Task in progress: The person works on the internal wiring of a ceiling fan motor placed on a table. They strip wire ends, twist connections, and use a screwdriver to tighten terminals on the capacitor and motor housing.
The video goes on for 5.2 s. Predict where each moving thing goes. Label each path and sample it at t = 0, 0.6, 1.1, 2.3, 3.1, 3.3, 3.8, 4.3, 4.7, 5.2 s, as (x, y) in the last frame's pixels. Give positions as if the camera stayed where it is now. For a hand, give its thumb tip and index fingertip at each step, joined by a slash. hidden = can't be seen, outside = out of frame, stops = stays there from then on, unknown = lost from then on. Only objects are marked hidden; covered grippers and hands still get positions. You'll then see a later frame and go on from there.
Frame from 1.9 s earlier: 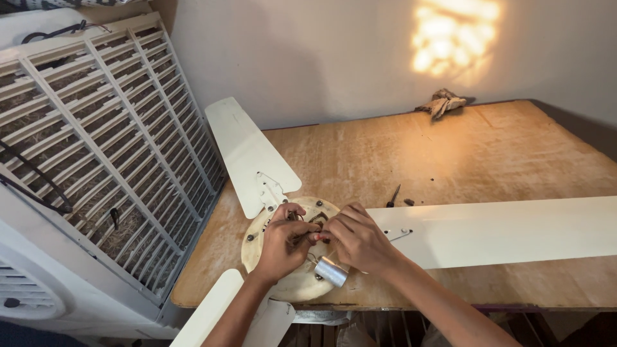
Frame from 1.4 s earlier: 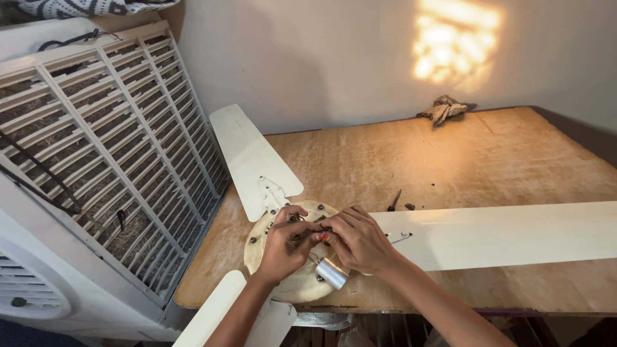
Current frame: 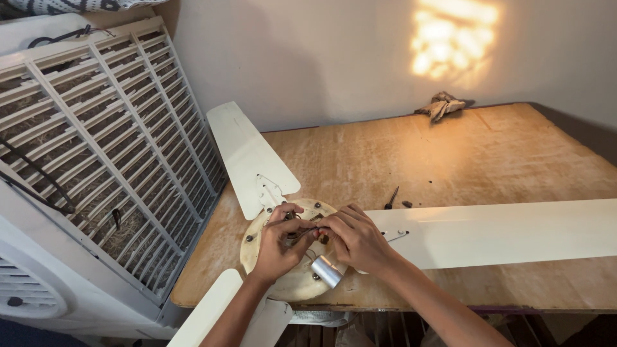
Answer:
silver cylindrical capacitor: (326, 272) (326, 272) (325, 269) (318, 249) (318, 232) (313, 232) (314, 218) (317, 218) (322, 225) (317, 224)
left hand: (313, 236)/(314, 227) (307, 241)/(312, 210) (272, 216)/(281, 197) (290, 232)/(297, 205) (295, 240)/(304, 228) (297, 238)/(303, 226) (296, 240)/(299, 231) (295, 238)/(296, 220) (314, 240)/(310, 217) (293, 240)/(298, 225)
right hand: (333, 230)/(322, 224) (331, 227)/(325, 223) (331, 246)/(325, 246) (324, 255)/(308, 237) (330, 235)/(324, 213) (326, 241)/(322, 217) (327, 234)/(334, 223) (328, 229)/(327, 207) (331, 231)/(317, 205) (329, 237)/(324, 211)

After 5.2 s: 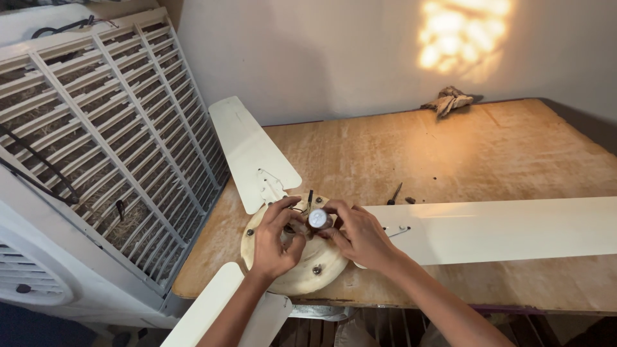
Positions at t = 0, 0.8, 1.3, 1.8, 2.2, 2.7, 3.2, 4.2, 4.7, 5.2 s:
left hand: (295, 235)/(300, 220) (295, 236)/(298, 223) (299, 235)/(294, 221) (299, 237)/(293, 219) (304, 235)/(294, 219) (293, 233)/(297, 217) (288, 229)/(295, 215) stops
right hand: (331, 233)/(327, 207) (325, 230)/(316, 201) (328, 231)/(317, 205) (327, 232)/(315, 206) (325, 230)/(318, 201) (327, 226)/(332, 200) (334, 230)/(327, 214) (333, 233)/(316, 212) (319, 236)/(314, 212) (322, 235)/(311, 212)

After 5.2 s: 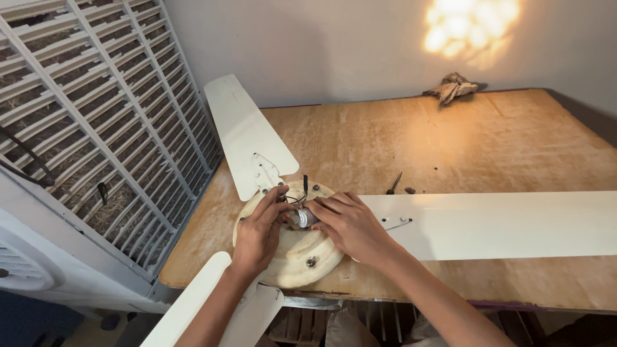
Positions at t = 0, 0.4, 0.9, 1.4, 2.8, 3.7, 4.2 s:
left hand: (282, 217)/(288, 207) (285, 226)/(293, 208) (291, 226)/(295, 209) (289, 224)/(296, 209) (292, 227)/(297, 210) (286, 220)/(284, 210) (288, 221)/(287, 214)
right hand: (318, 227)/(307, 202) (318, 229)/(311, 202) (317, 228)/(311, 201) (328, 226)/(302, 200) (329, 226)/(307, 206) (323, 224)/(317, 204) (323, 219)/(321, 201)

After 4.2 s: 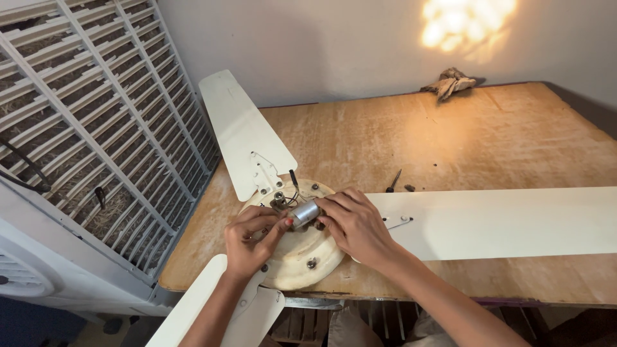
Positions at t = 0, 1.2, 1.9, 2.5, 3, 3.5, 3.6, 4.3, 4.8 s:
silver cylindrical capacitor: (304, 213) (290, 225) (291, 225) (295, 222) (297, 219) (297, 218) (298, 217) (288, 226) (288, 227)
left hand: (286, 222)/(285, 215) (296, 236)/(292, 210) (280, 242)/(293, 211) (293, 238)/(296, 210) (293, 236)/(296, 211) (299, 237)/(290, 211) (301, 239)/(289, 214) (298, 237)/(286, 215) (294, 236)/(284, 220)
right hand: (322, 219)/(319, 201) (327, 230)/(307, 204) (326, 229)/(311, 206) (320, 227)/(313, 204) (309, 232)/(314, 202) (315, 227)/(317, 205) (314, 226)/(315, 204) (317, 232)/(299, 211) (318, 222)/(311, 199)

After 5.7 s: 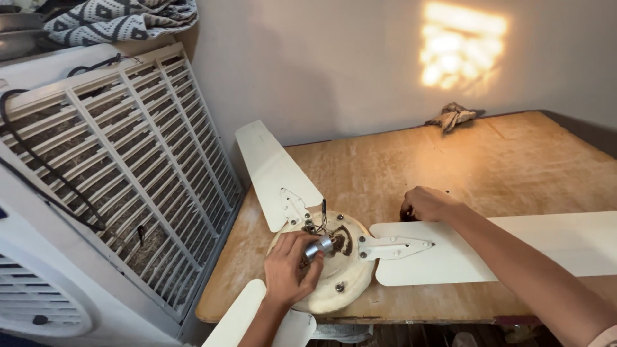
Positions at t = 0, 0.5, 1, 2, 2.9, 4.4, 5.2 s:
black-handled screwdriver: (405, 216) (401, 169) (372, 194) (370, 227) (368, 229) (370, 232) (373, 226)
left hand: (318, 254)/(315, 239) (327, 256)/(320, 238) (317, 260)/(322, 240) (325, 256)/(326, 239) (319, 256)/(325, 240) (318, 250)/(321, 237) (372, 235)/(373, 215)
right hand: (418, 214)/(405, 216) (391, 180)/(397, 167) (376, 190)/(371, 192) (367, 232)/(369, 226) (366, 237)/(363, 230) (367, 240)/(366, 232) (367, 238)/(363, 218)

